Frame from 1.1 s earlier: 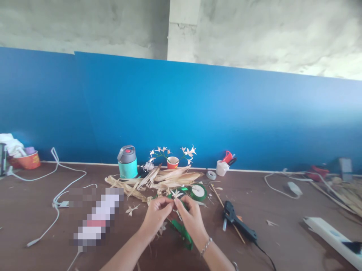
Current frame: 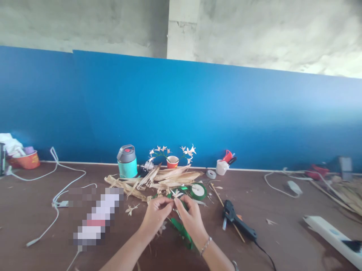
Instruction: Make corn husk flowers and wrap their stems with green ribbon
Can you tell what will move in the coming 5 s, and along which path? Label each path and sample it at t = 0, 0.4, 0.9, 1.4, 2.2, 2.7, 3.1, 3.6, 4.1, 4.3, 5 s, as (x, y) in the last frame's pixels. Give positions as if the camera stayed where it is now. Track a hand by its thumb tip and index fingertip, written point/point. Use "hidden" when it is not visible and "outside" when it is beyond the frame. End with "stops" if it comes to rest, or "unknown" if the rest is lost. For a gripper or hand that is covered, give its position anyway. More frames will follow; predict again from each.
green ribbon strip: (180, 228) (179, 224) (179, 222) (179, 207) (176, 208) (177, 210) (176, 212) (177, 213) (174, 224) (175, 222) (176, 220)
left hand: (175, 203)/(179, 204) (175, 203)/(178, 205) (175, 202)/(178, 205) (174, 199)/(174, 207) (173, 199)/(175, 202) (174, 202)/(178, 203) (176, 203)/(182, 206) (174, 201)/(176, 194) (176, 205)/(174, 206) (175, 207)/(172, 206) (176, 204)/(171, 210)
right hand: (176, 199)/(179, 209) (176, 199)/(179, 209) (176, 199)/(179, 209) (182, 194)/(180, 199) (178, 201)/(177, 203) (179, 200)/(179, 205) (180, 201)/(180, 206) (178, 203)/(182, 210) (179, 204)/(182, 209) (180, 205)/(182, 210) (178, 208)/(179, 212)

